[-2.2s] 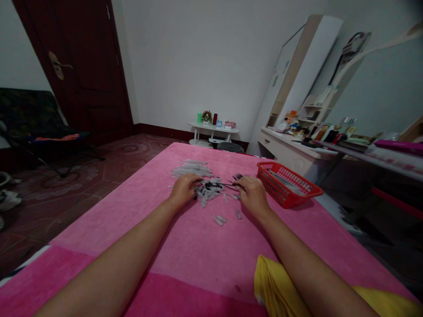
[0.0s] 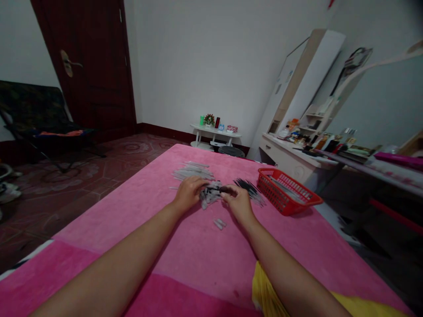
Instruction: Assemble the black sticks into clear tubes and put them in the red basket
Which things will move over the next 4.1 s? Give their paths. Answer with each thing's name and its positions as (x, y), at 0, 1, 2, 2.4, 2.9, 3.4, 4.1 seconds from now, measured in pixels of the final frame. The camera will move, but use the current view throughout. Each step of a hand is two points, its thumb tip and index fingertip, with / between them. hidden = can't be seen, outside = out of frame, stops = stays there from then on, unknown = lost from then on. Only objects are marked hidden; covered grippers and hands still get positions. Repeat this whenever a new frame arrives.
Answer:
left hand: (204, 187)/(211, 185) (209, 193)/(213, 192) (209, 193)/(214, 192) (210, 193)/(214, 192) (209, 193)/(214, 192) (209, 193)/(214, 191) (206, 188)/(211, 185)
right hand: (222, 194)/(219, 190) (222, 195)/(219, 192) (221, 193)/(221, 196) (221, 192)/(220, 199) (222, 193)/(221, 198) (221, 193)/(220, 196) (222, 192)/(219, 192)

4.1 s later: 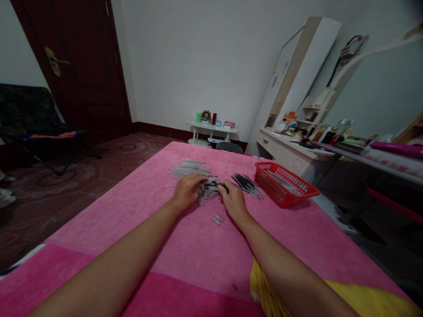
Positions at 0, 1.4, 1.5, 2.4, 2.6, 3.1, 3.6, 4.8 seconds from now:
clear plastic pen tube: (206, 180) (188, 173) (189, 173) (196, 180) (196, 180) (203, 182) (203, 181) (282, 168)
left hand: (202, 184)/(208, 181) (196, 173)/(191, 170) (196, 173)/(190, 170) (202, 176)/(196, 175) (202, 178)/(195, 176) (205, 178)/(197, 176) (202, 173)/(201, 176) (190, 181)/(193, 174)
right hand: (219, 188)/(216, 188) (218, 198)/(216, 195) (219, 197)/(216, 193) (218, 192)/(215, 191) (219, 191)/(217, 190) (216, 193)/(219, 195) (218, 193)/(219, 193) (284, 172)/(287, 170)

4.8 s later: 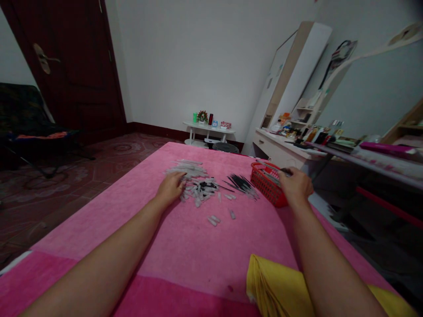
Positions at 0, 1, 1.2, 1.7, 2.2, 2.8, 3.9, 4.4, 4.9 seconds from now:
clear plastic pen tube: hidden hidden (181, 181) (187, 178) (195, 181) (197, 182) (179, 171) (182, 173) (182, 175)
left hand: (186, 182)/(189, 175) (183, 188)/(183, 185) (185, 186)/(183, 187) (189, 183)/(192, 181) (195, 185)/(200, 183) (197, 188)/(201, 187) (183, 172)/(186, 169) (186, 174)/(189, 171) (187, 175)/(190, 172)
right hand: (278, 172)/(281, 170) (245, 194)/(244, 191) (240, 191)/(239, 190) (240, 193)/(239, 192) (231, 190)/(228, 189) (231, 188)/(227, 188) (228, 206)/(231, 206) (219, 208)/(221, 201) (216, 201)/(216, 195)

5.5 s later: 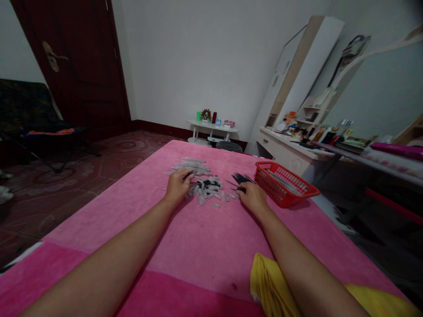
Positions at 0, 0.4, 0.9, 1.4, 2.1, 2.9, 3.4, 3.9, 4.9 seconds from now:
clear plastic pen tube: (188, 174) (190, 175) (193, 176) (192, 176) (193, 175) (195, 177) (198, 179) (201, 179) (208, 184)
left hand: (194, 175)/(197, 171) (195, 176)/(198, 173) (196, 178)/(200, 175) (195, 178)/(199, 175) (196, 178)/(199, 175) (198, 180)/(202, 176) (201, 182)/(204, 179) (202, 183)/(205, 180) (209, 190)/(212, 189)
right hand: (239, 192)/(238, 190) (236, 195)/(235, 191) (218, 195)/(214, 182) (209, 201)/(207, 187) (225, 192)/(225, 191) (226, 191)/(222, 186) (225, 190)/(225, 191) (223, 187)/(217, 182) (217, 191)/(215, 187)

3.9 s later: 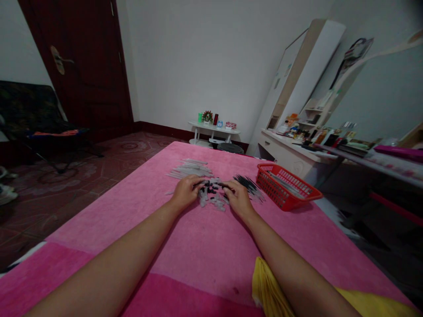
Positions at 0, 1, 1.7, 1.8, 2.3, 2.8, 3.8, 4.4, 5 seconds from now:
clear plastic pen tube: (203, 180) (210, 186) (211, 186) (211, 186) (211, 187) (212, 187) (202, 184) (190, 174) (193, 179)
clear pen cap: hidden hidden hidden hidden hidden hidden (220, 204) (221, 194) (223, 191)
left hand: (204, 185)/(207, 181) (211, 192)/(214, 191) (212, 193)/(216, 190) (212, 193)/(216, 190) (212, 194)/(216, 191) (213, 195)/(216, 192) (203, 187)/(210, 183) (196, 170)/(193, 171) (200, 173)/(195, 174)
right hand: (225, 189)/(219, 184) (219, 193)/(216, 189) (218, 191)/(218, 192) (219, 191)/(219, 194) (219, 191)/(218, 194) (219, 190)/(218, 195) (221, 206)/(223, 204) (221, 196)/(220, 193) (223, 193)/(222, 189)

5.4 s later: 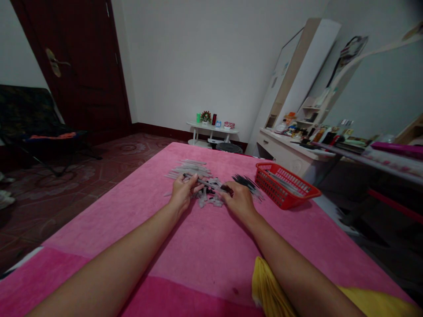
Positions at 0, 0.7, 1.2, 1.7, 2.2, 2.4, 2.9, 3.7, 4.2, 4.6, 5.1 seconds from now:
clear plastic pen tube: (193, 180) (200, 183) (209, 182) (282, 173) hidden hidden hidden hidden hidden hidden hidden
clear plastic pen tube: hidden hidden hidden hidden hidden hidden (189, 179) (198, 180) (204, 183) stops
left hand: (199, 174)/(194, 175) (203, 177)/(195, 180) (207, 174)/(203, 174) (193, 183)/(194, 177) (192, 187)/(189, 186) (193, 188)/(190, 187) (191, 182)/(192, 181) (197, 185)/(201, 182) (202, 187)/(207, 185) stops
right hand: (221, 193)/(220, 190) (223, 192)/(221, 193) (221, 189)/(223, 194) (286, 177)/(289, 176) (243, 187)/(240, 185) (235, 194)/(234, 191) (236, 194)/(235, 191) (241, 189)/(240, 187) (234, 190)/(232, 190) stops

